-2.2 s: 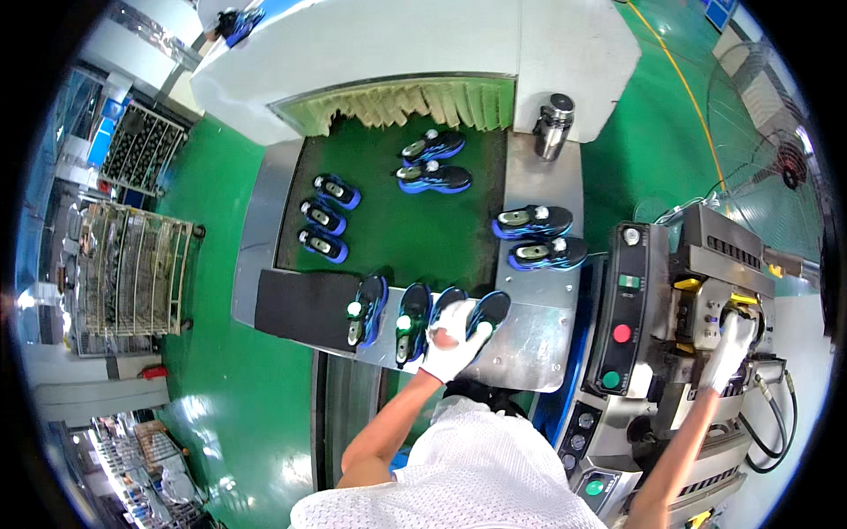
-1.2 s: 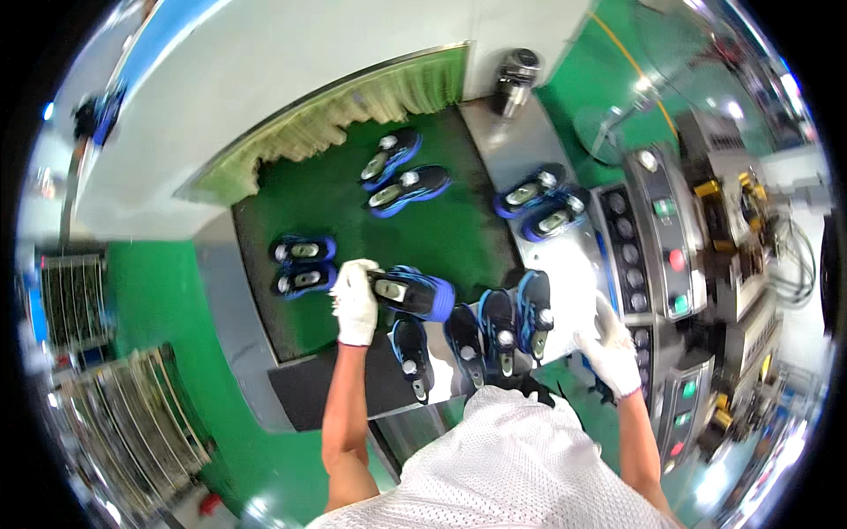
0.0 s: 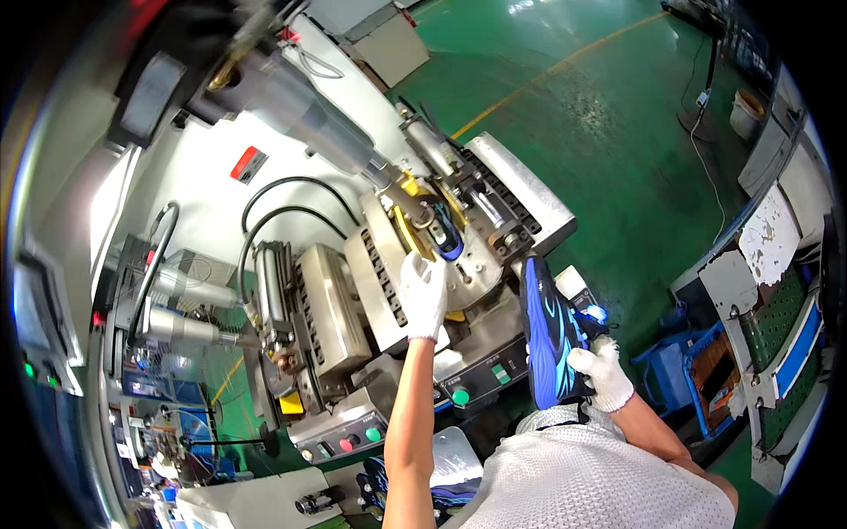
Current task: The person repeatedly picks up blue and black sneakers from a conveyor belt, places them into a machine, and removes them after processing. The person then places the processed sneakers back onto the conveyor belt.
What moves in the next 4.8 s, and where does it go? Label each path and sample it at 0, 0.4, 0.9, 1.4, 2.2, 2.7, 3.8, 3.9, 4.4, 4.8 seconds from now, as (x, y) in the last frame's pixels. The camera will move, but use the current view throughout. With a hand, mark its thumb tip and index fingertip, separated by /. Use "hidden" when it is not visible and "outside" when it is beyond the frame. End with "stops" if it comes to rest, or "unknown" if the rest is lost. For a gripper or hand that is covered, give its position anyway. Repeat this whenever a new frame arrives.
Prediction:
blue and black sneaker: hidden hidden hidden hidden (447, 500) (446, 482) (800, 273) (795, 287) hidden hidden
blue and black sneaker: (556, 331) (603, 309) (446, 260) (439, 219) hidden hidden hidden hidden hidden hidden
blue and black sneaker: (441, 229) (436, 236) (414, 337) (436, 494) (452, 474) (457, 462) (808, 366) (816, 361) hidden hidden
left hand: (441, 263)/(414, 253) (453, 232)/(427, 236) (417, 364)/(400, 344) (451, 489)/(430, 499) (471, 488)/(454, 502) (462, 488)/(456, 497) (794, 298)/(790, 265) (768, 332)/(769, 302) (408, 511)/(406, 513) outside
right hand: (571, 352)/(572, 351) (604, 361)/(603, 358) (476, 266)/(493, 253) (437, 219)/(452, 209) (473, 466)/(452, 439) (465, 466)/(484, 462) unknown

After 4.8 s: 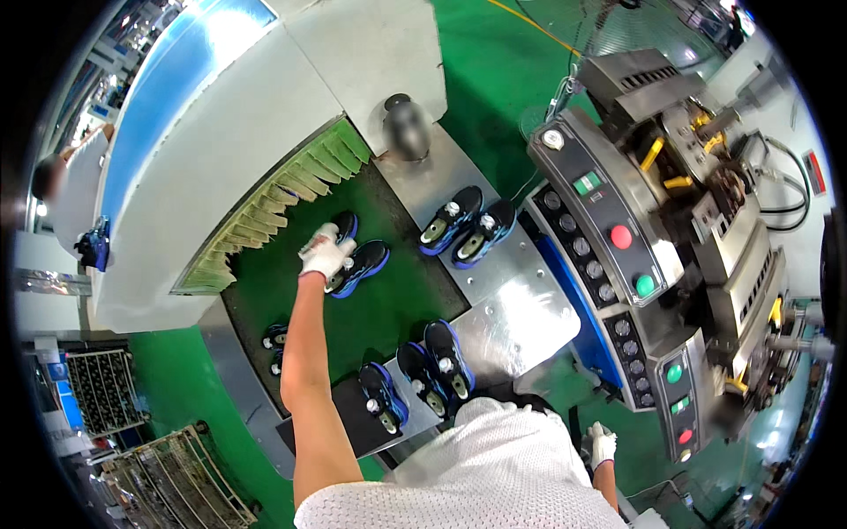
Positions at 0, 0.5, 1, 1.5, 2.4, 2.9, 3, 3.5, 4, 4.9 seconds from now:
blue and black sneaker: hidden hidden (718, 147) (718, 147) (673, 145) (679, 140) (690, 143) (526, 277) (470, 319) (469, 341)
blue and black sneaker: (359, 268) (404, 292) (616, 306) (750, 335) (736, 327) (718, 322) (726, 309) (676, 167) (690, 143) hidden
blue and black sneaker: (279, 362) (279, 362) (279, 362) (279, 362) (279, 362) (279, 362) (279, 362) (279, 362) (279, 362) (301, 372)
left hand: (348, 251)/(332, 238) (399, 305)/(376, 285) (563, 304)/(569, 256) (639, 289)/(650, 251) (660, 161)/(661, 128) (685, 126)/(676, 104) (689, 129)/(678, 101) (514, 282)/(493, 263) (482, 328)/(456, 326) (292, 375)/(280, 372)
right hand: (598, 422)/(594, 423) (559, 351)/(557, 345) (622, 325)/(604, 314) (739, 372)/(723, 318) (725, 364)/(705, 324) (703, 357)/(695, 346) (708, 339)/(703, 332) (675, 153)/(678, 155) (672, 126)/(669, 126) (609, 338)/(622, 303)

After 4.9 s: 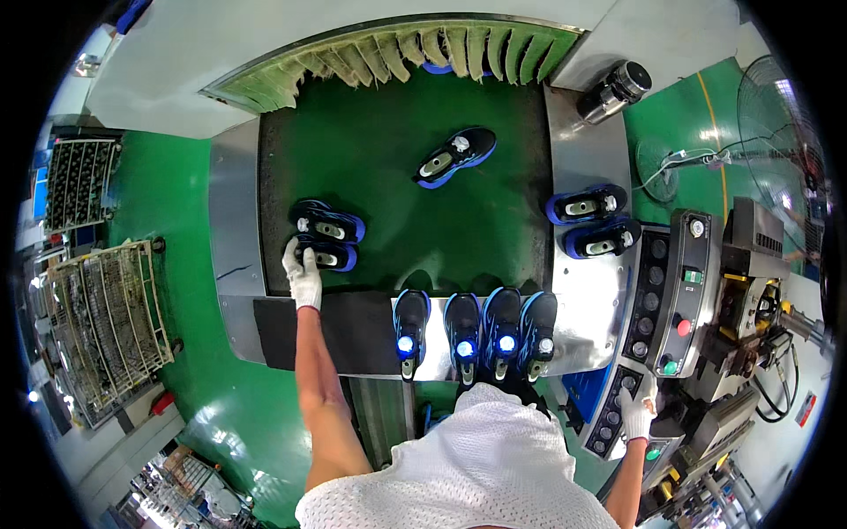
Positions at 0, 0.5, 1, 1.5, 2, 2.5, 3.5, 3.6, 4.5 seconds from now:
blue and black sneaker: (536, 336) (536, 336) hidden hidden hidden hidden (551, 315) (551, 315) outside
blue and black sneaker: (705, 472) (705, 472) (705, 472) (694, 434) (697, 475) (594, 350) (577, 331) (577, 327) outside
blue and black sneaker: (324, 254) (561, 335) (656, 498) outside (670, 514) (690, 436) hidden hidden hidden
left hand: (310, 252)/(296, 240) (515, 329)/(524, 316) (688, 475)/(713, 473) (687, 437)/(699, 420) (691, 467)/(702, 451) (586, 359)/(567, 324) (547, 337)/(548, 304) (546, 337)/(539, 301) (523, 520)/(551, 507)
right hand: (625, 393)/(652, 373) (544, 392)/(582, 350) (631, 496)/(633, 472) outside/(609, 520) (655, 506)/(654, 498) (695, 429)/(691, 434) (567, 355)/(600, 337) (555, 335)/(586, 324) outside

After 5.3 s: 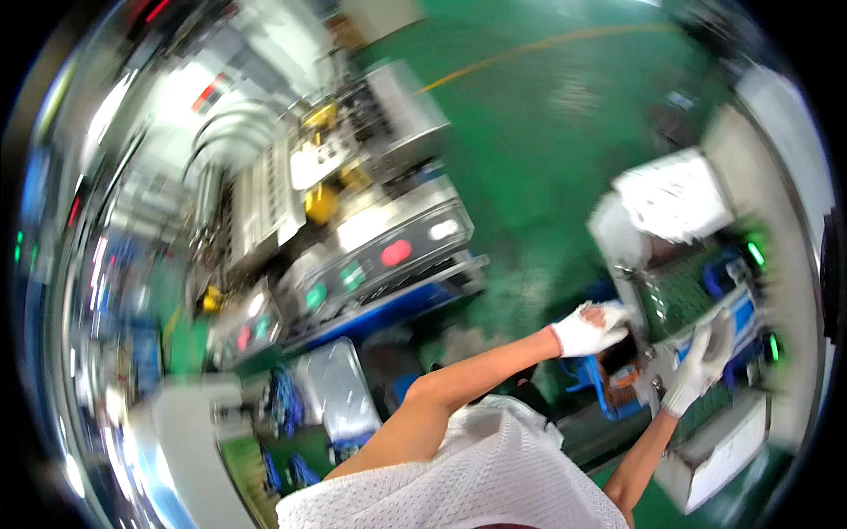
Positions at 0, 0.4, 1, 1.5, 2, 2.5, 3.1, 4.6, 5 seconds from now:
blue and black sneaker: hidden hidden hidden hidden (195, 240) (195, 240) (195, 240) (313, 420) (334, 427)
blue and black sneaker: (305, 471) (305, 471) (315, 460) (274, 432) (247, 317) (232, 285) (230, 263) (262, 231) (270, 212)
left hand: (615, 334)/(620, 310) (301, 445)/(302, 446) (326, 461)/(317, 464) (284, 440)/(277, 431) (291, 363)/(279, 350) (273, 351)/(261, 341) (223, 275)/(220, 262) (326, 425)/(320, 437) (344, 416)/(338, 432)
right hand: (699, 327)/(721, 316) (526, 340)/(532, 334) (435, 316)/(444, 316) (306, 382)/(316, 396) (258, 318)/(267, 324) (248, 291)/(250, 286) (240, 276)/(249, 271) (260, 236)/(265, 233) (258, 215)/(261, 212)

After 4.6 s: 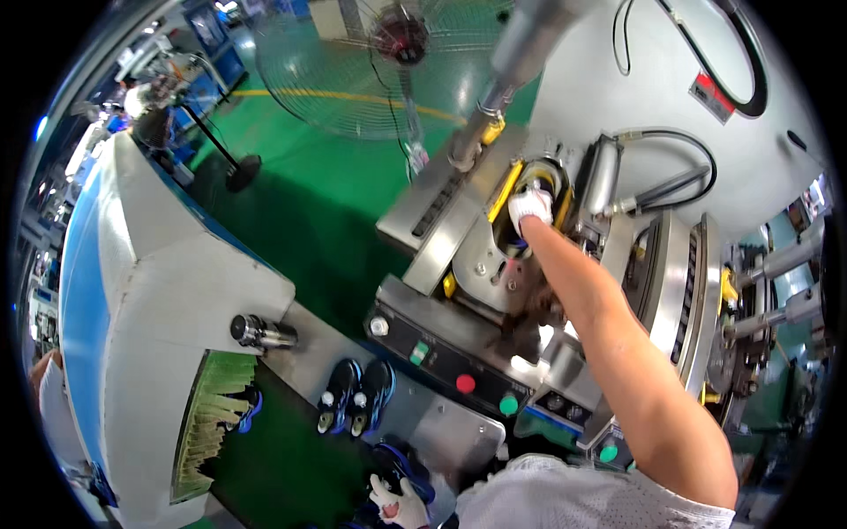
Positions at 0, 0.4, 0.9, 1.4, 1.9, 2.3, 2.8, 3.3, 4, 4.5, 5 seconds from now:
blue and black sneaker: (404, 473) (399, 476) (410, 474) (410, 474) (410, 474) (410, 474) (410, 474) (410, 474) (410, 474) (410, 474) (422, 447)
blue and black sneaker: (724, 339) (724, 339) (724, 339) (724, 339) (724, 339) (724, 339) (678, 319) (636, 425) (446, 432) (454, 439) (460, 440)
blue and black sneaker: (529, 205) (543, 190) (527, 230) hidden hidden hidden hidden hidden hidden hidden hidden
blue and black sneaker: (300, 523) (300, 523) (300, 523) (307, 512) (533, 457) (662, 490) (673, 500) (698, 356) (705, 314) hidden hidden
left hand: (405, 479)/(380, 478) (421, 473)/(392, 474) outside (293, 519)/(293, 518) (555, 520)/(574, 508) (682, 415)/(690, 377) (681, 321)/(670, 300) (607, 445)/(597, 413) (466, 438)/(439, 439) (444, 484)/(410, 480) (439, 463)/(411, 451)
right hand: (515, 199)/(519, 200) (527, 172)/(528, 170) (520, 392)/(514, 351) (478, 489)/(494, 446) (519, 499)/(532, 479) (664, 514)/(656, 489) (675, 521)/(670, 501) (710, 363)/(704, 358) (689, 316)/(698, 303) (548, 445)/(558, 408) (459, 453)/(482, 440)

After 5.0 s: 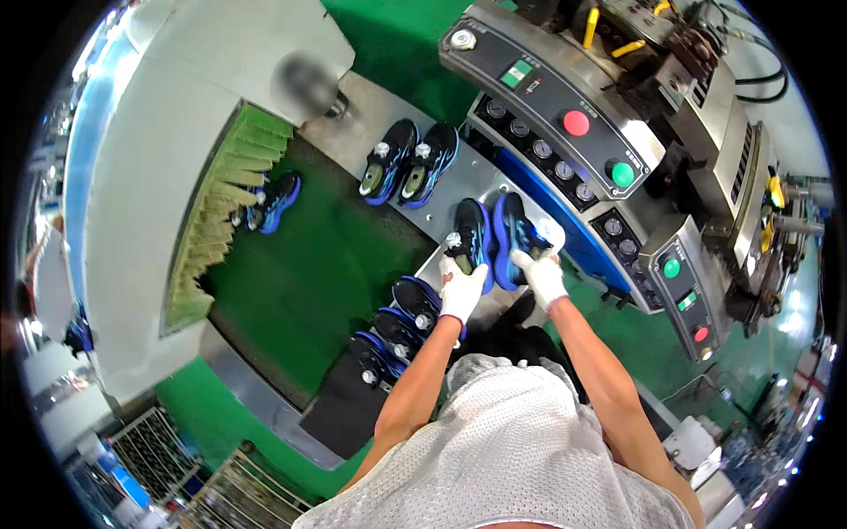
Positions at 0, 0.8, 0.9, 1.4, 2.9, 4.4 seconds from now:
blue and black sneaker: (470, 243) (676, 485) (676, 490) (672, 505) hidden hidden
blue and black sneaker: (516, 239) (620, 524) outside outside hidden hidden
blue and black sneaker: (278, 202) hidden hidden hidden (322, 228) (766, 224)
left hand: (485, 268)/(451, 252) (659, 482)/(678, 460) (659, 485)/(679, 467) (658, 499)/(675, 492) (332, 235)/(311, 227) (617, 141)/(621, 109)
right hand: (513, 257)/(535, 252) (614, 520)/(601, 521) (613, 524)/outside outside (581, 307)/(590, 294) (759, 272)/(736, 207)

